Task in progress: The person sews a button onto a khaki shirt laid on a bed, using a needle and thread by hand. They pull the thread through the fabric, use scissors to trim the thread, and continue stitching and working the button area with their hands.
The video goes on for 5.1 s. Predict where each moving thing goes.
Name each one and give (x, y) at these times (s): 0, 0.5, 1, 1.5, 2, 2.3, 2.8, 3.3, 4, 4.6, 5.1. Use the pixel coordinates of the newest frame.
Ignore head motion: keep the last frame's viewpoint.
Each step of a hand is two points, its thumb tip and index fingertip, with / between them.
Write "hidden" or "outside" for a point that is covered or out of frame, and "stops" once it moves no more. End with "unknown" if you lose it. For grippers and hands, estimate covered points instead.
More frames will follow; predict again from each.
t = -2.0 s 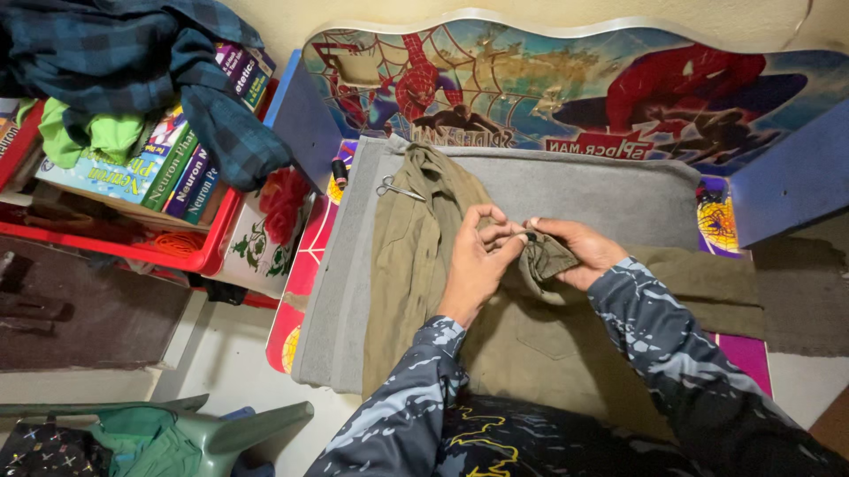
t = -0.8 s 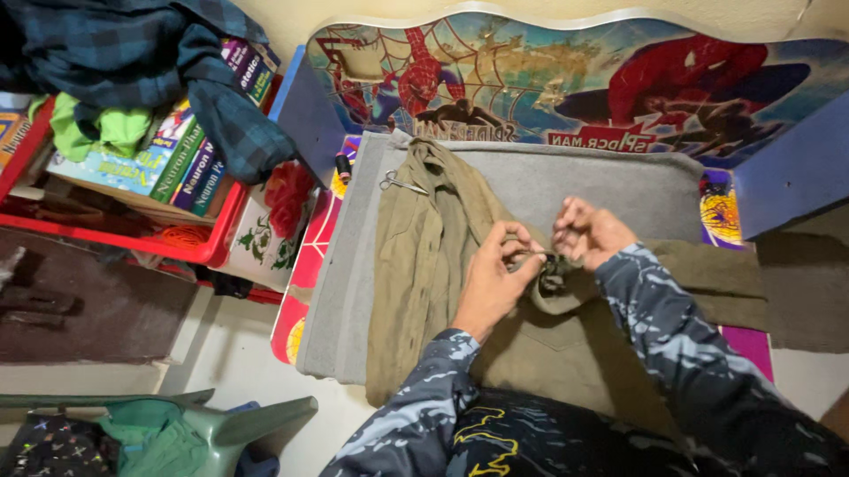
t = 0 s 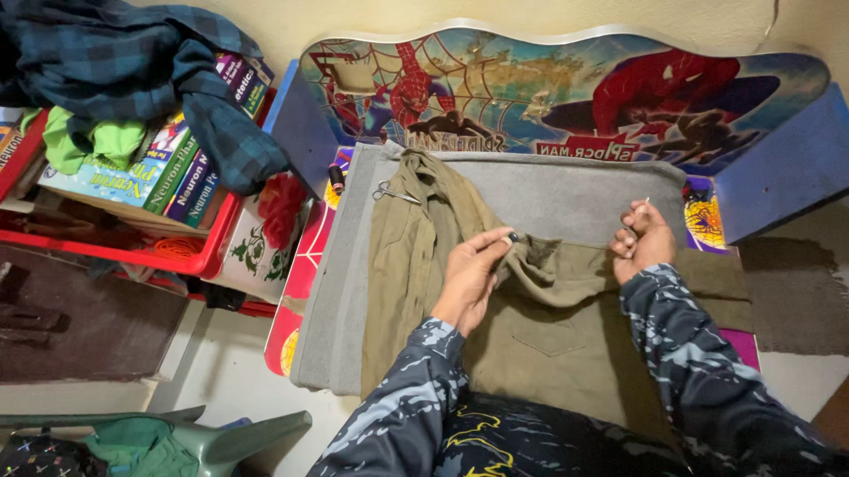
sewing needle with black thread: (645, 203) (589, 228) (585, 230) (608, 213) (629, 192) (655, 162) (561, 209) (538, 227) (548, 234) (536, 219) (574, 208)
left hand: (506, 243)/(511, 232) (517, 247)/(521, 240) (528, 244)/(534, 232) (530, 238)/(536, 224) (536, 238)/(537, 223) (534, 237)/(536, 221) (536, 240)/(535, 228) (518, 230)/(508, 227) (498, 243)/(503, 237) (517, 230)/(512, 229) (513, 233)/(516, 225)
right hand: (636, 202)/(637, 198) (596, 227)/(589, 222) (596, 234)/(588, 222) (612, 211)/(603, 212) (631, 190)/(625, 171) (661, 153)/(661, 148) (571, 201)/(566, 194) (544, 228)/(540, 220) (544, 232)/(543, 228) (531, 222)/(529, 221) (539, 211)/(534, 217)

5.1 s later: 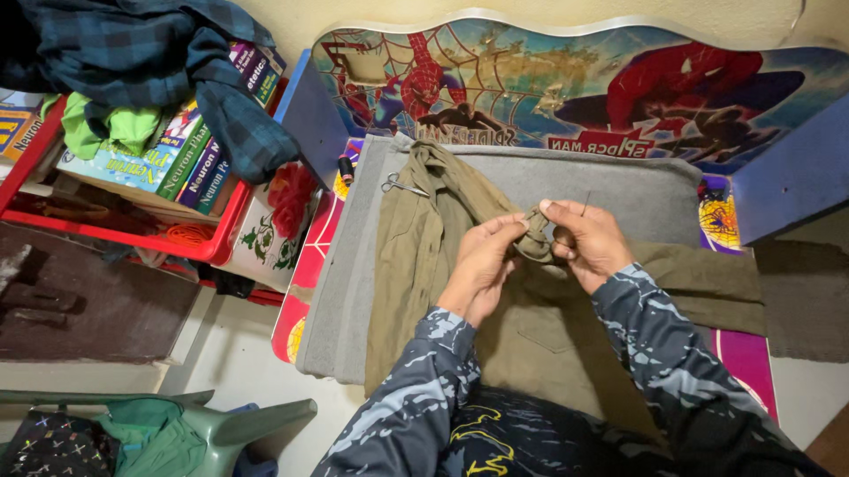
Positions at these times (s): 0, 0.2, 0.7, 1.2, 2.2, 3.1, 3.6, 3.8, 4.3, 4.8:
khaki shirt: (521, 294) (522, 295) (518, 292) (521, 293) (515, 293) (518, 295) (517, 295) (516, 296) (510, 296) (502, 295)
sewing needle with black thread: (585, 204) (581, 205) (635, 188) (542, 220) (606, 213) (673, 218) (667, 216) (668, 227) (648, 210) (595, 224)
left hand: (522, 229)/(525, 221) (518, 227)/(525, 218) (494, 236)/(498, 220) (502, 231)/(511, 222) (485, 226)/(488, 223) (489, 234)/(488, 234) (494, 232)/(500, 237) (488, 234)/(499, 237) (470, 257)/(474, 248) (454, 259)/(453, 250)
right hand: (549, 207)/(544, 213) (547, 207)/(542, 212) (633, 185)/(605, 200) (528, 224)/(525, 218) (598, 225)/(568, 221) (650, 230)/(635, 219) (646, 228)/(629, 215) (650, 230)/(630, 222) (633, 207)/(613, 206) (604, 209)/(586, 209)

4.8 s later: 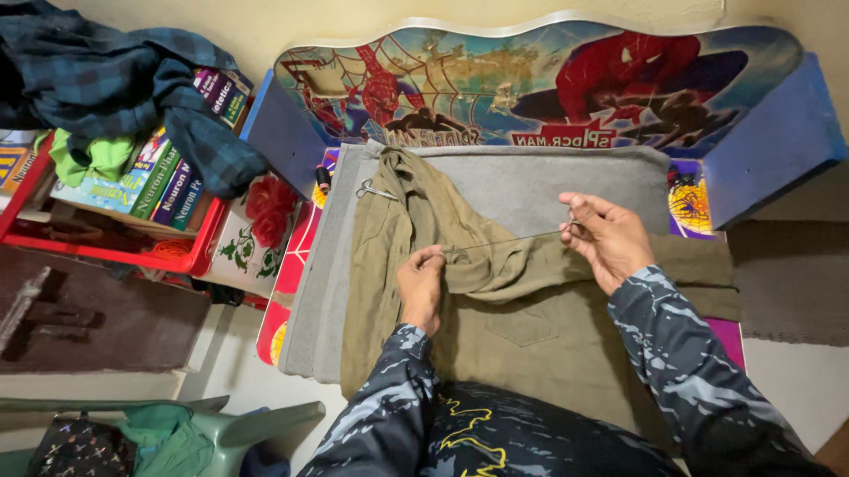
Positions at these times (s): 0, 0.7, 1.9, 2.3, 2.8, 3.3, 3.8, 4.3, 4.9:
sewing needle with black thread: (573, 216) (557, 194) (484, 221) (489, 218) (490, 220) (486, 222) (495, 228) (499, 229) (485, 213)
left hand: (441, 258)/(441, 249) (452, 265)/(454, 262) (465, 216)/(469, 217) (471, 214)/(476, 214) (476, 214)/(483, 214) (472, 219)/(476, 222) (481, 217)/(488, 221) (491, 217)/(497, 223) (476, 216)/(482, 222)
right hand: (580, 201)/(565, 201) (553, 193)/(541, 190) (496, 228)/(498, 228) (497, 226)/(498, 225) (498, 222)/(499, 223) (493, 233)/(494, 231) (502, 238)/(501, 235) (507, 235)/(509, 235) (524, 225)/(530, 214)

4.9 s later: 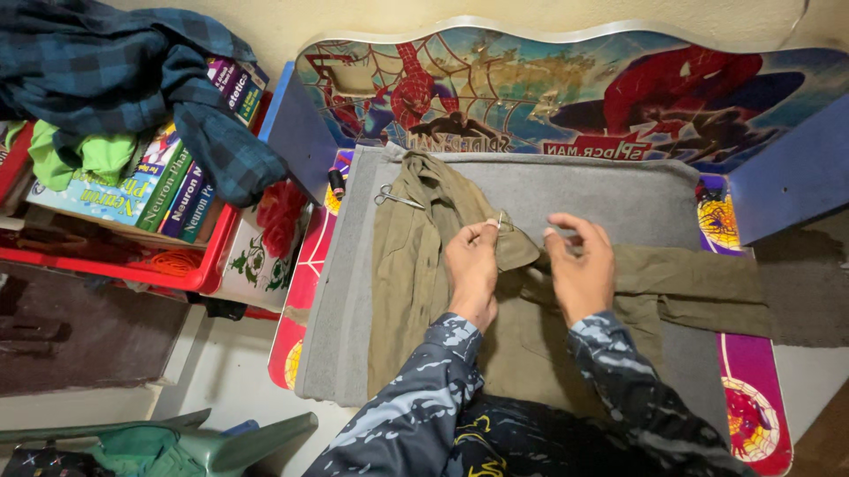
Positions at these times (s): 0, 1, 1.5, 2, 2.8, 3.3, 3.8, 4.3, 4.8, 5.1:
sewing needle with black thread: (500, 221) (533, 223) (535, 226) (527, 233) (530, 231) (533, 232) (517, 244) (530, 235) (522, 237) (525, 230)
left hand: (492, 224)/(497, 230) (518, 235)/(517, 231) (520, 235)/(522, 231) (511, 241)/(511, 235) (511, 241)/(510, 235) (514, 240)/(514, 235) (509, 243)/(506, 239) (517, 243)/(515, 239) (512, 239)/(514, 239) (515, 233)/(518, 231)
right hand: (545, 235)/(551, 224) (545, 214)/(543, 214) (551, 220)/(547, 221) (536, 225)/(538, 222) (542, 225)/(539, 226) (542, 226)/(540, 227) (529, 252)/(527, 249) (541, 234)/(538, 227) (529, 245)/(533, 238) (532, 234)/(537, 224)

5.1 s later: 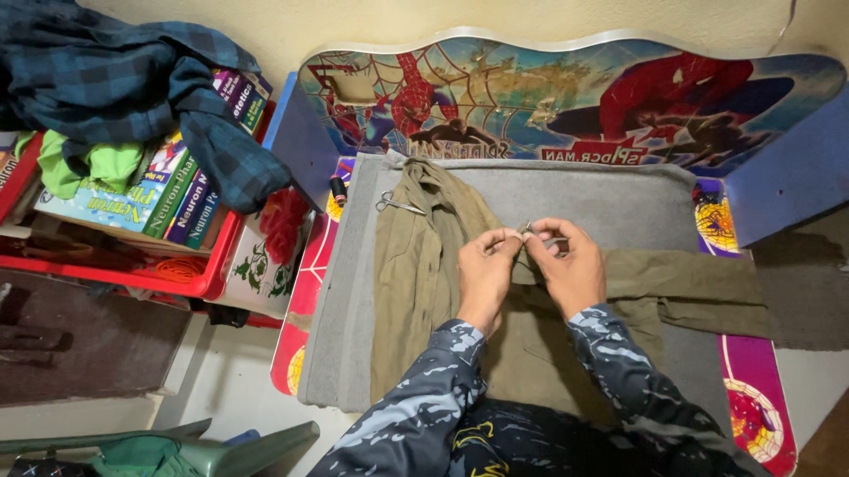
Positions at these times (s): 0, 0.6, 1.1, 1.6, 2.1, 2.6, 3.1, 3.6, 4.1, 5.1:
sewing needle with black thread: (525, 235) (525, 243) (529, 228) (536, 221) (535, 221) (545, 222) (573, 224) (558, 233) (551, 231) (609, 170)
left hand: (516, 238)/(518, 236) (519, 245)/(521, 241) (525, 238)/(525, 231) (528, 233)/(529, 229) (528, 232)/(529, 227) (532, 232)/(529, 230) (534, 240)/(535, 239) (524, 235)/(528, 233) (523, 238)/(525, 236) (502, 242)/(508, 241)
right hand: (532, 238)/(537, 229) (532, 240)/(536, 232) (537, 238)/(541, 224) (548, 226)/(547, 220) (543, 226)/(543, 219) (552, 219)/(548, 219) (581, 203)/(574, 209) (567, 227)/(566, 218) (561, 221)/(554, 213) (634, 143)/(620, 145)

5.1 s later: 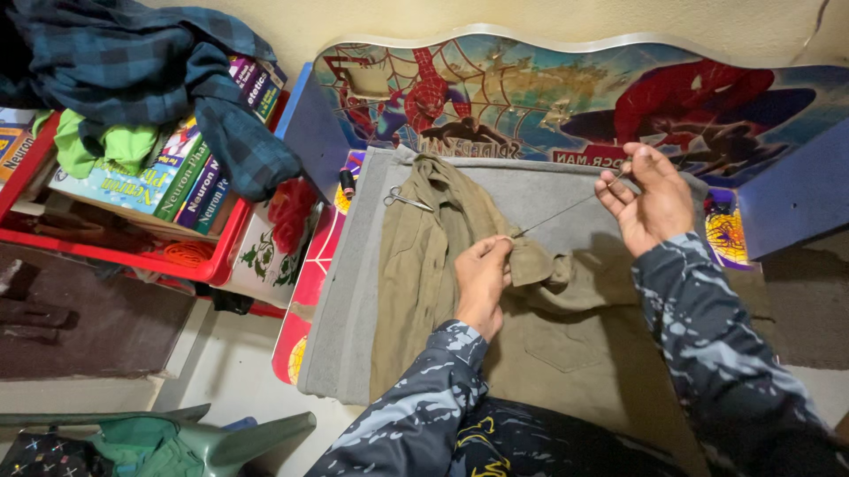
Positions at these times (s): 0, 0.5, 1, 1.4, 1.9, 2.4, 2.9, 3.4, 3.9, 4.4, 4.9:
sewing needle with black thread: (620, 176) (641, 221) (635, 197) (637, 182) (628, 197) (645, 208) (618, 234) (637, 226) (617, 247) (639, 230) (612, 255)
left hand: (508, 243)/(514, 242) (491, 242)/(488, 241) (501, 257)/(517, 248) (509, 249)/(506, 246) (492, 247)/(484, 245) (511, 266)/(508, 263) (479, 263)/(475, 264) (499, 266)/(496, 263) (483, 269)/(479, 271) (497, 264)/(495, 258) (479, 267)/(475, 251)
right hand: (646, 149)/(632, 151) (654, 191)/(642, 195) (648, 169)/(638, 171) (652, 151)/(641, 155) (642, 167)/(629, 173) (662, 175)/(649, 176) (617, 207)/(617, 201) (651, 190)/(643, 189) (631, 216)/(623, 214) (653, 196)/(639, 196) (618, 231)/(614, 224)

